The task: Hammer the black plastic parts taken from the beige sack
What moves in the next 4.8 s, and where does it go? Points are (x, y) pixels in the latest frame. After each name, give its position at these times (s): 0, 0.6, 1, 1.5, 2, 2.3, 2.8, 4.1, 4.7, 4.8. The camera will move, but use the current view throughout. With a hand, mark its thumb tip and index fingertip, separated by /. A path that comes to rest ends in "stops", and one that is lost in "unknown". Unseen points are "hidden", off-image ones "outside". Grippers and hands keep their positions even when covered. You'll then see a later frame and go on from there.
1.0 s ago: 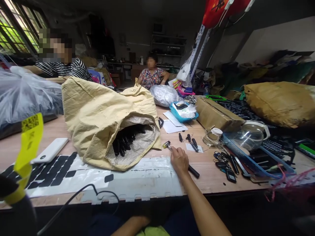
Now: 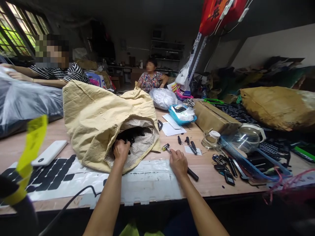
small hammer with black handle: (169, 151) (169, 151) (169, 151) (171, 157) (160, 167) (165, 165) (173, 152) stops
left hand: (127, 142)/(125, 144) (156, 169)/(155, 168) (154, 169)/(154, 166) (154, 168)/(154, 164) (153, 167)/(153, 166) (153, 167)/(153, 165) (153, 166)/(153, 166) outside/(166, 235) (125, 147)/(122, 143) (123, 147)/(123, 144)
right hand: (172, 155)/(169, 150) (172, 155)/(169, 150) (172, 155)/(169, 150) (172, 160)/(167, 154) (163, 171)/(157, 164) (167, 170)/(161, 163) (176, 155)/(171, 150) stops

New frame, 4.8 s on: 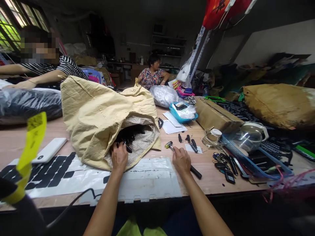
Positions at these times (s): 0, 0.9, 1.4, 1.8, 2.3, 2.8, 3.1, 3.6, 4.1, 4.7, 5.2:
small hammer with black handle: (172, 149) (172, 149) (172, 149) (172, 148) (172, 149) (175, 148) (169, 156) (162, 166) (171, 155) (173, 153) (173, 152)
black plastic part: hidden (159, 164) (156, 162) (156, 163) (156, 163) (156, 163) (156, 164) (153, 163) (156, 163) (174, 221) hidden
left hand: (123, 145)/(123, 141) (153, 168)/(162, 161) (151, 166)/(153, 164) (152, 165)/(153, 162) (153, 166)/(155, 163) (154, 166)/(155, 163) (155, 166)/(156, 163) (154, 165)/(156, 163) (153, 165)/(155, 163) (171, 222)/(173, 219) unknown
right hand: (175, 152)/(172, 148) (175, 152)/(172, 147) (175, 152)/(172, 147) (175, 152)/(172, 147) (175, 152)/(172, 148) (177, 151)/(174, 146) (172, 159)/(166, 153) (166, 170)/(159, 164) (174, 160)/(169, 154) (176, 156)/(173, 151) (176, 156)/(173, 151)

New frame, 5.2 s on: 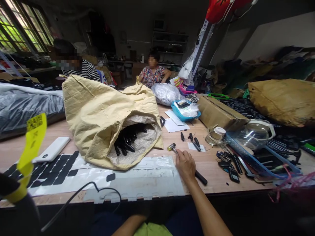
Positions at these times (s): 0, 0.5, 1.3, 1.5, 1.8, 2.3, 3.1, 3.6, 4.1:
small hammer with black handle: (175, 151) (176, 151) (175, 151) (175, 151) (175, 150) (175, 151) (175, 152) (164, 163) (165, 165)
black plastic part: hidden hidden (133, 147) (134, 148) (136, 149) (138, 145) (154, 162) stops
right hand: (178, 155)/(176, 150) (179, 155)/(176, 150) (178, 155)/(175, 149) (178, 155)/(175, 150) (178, 155)/(175, 150) (178, 155)/(175, 150) (178, 155)/(174, 149) (166, 170)/(160, 161) (169, 170)/(163, 162)

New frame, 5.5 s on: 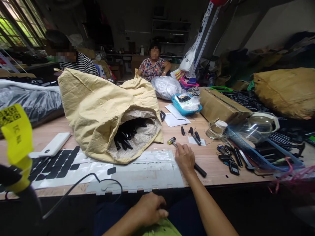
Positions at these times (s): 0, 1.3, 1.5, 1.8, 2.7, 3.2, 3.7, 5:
small hammer with black handle: (175, 145) (175, 145) (174, 145) (174, 145) (165, 156) (175, 144) (176, 144) (177, 144)
black plastic part: hidden (150, 150) (154, 155) (153, 155) (154, 155) (154, 155) (166, 199) hidden
left hand: (166, 215)/(167, 207) (148, 153)/(150, 151) (151, 158)/(154, 156) (153, 158)/(153, 155) (154, 158)/(156, 155) (154, 158)/(155, 156) (164, 201)/(166, 197) unknown
right hand: (178, 149)/(175, 144) (177, 148)/(175, 143) (177, 148)/(174, 143) (178, 148)/(175, 143) (168, 161)/(162, 154) (178, 149)/(173, 144) (180, 147)/(176, 143) (181, 149)/(177, 143)

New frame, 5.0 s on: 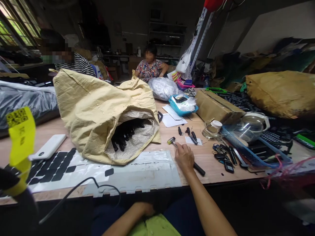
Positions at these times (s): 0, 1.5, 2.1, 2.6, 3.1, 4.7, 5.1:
small hammer with black handle: (175, 144) (174, 144) (169, 149) (160, 157) (167, 150) (171, 144) (172, 144)
right hand: (178, 149)/(175, 143) (178, 148)/(175, 143) (172, 152)/(167, 146) (163, 160)/(157, 155) (171, 154)/(165, 148) (175, 148)/(173, 143) (175, 148)/(173, 143)

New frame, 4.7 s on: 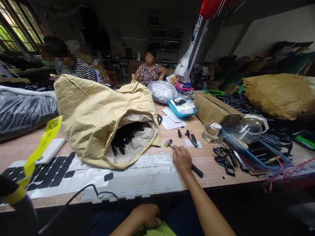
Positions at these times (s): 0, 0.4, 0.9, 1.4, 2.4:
small hammer with black handle: (172, 147) (172, 147) (172, 147) (172, 146) (163, 160)
left hand: (162, 230)/(161, 229) (140, 153)/(139, 157) (122, 150)/(121, 148) (149, 161)/(152, 158) (152, 162)/(153, 160)
right hand: (176, 150)/(173, 146) (176, 150)/(173, 146) (175, 150)/(173, 146) (175, 150)/(173, 145) (165, 164)/(159, 157)

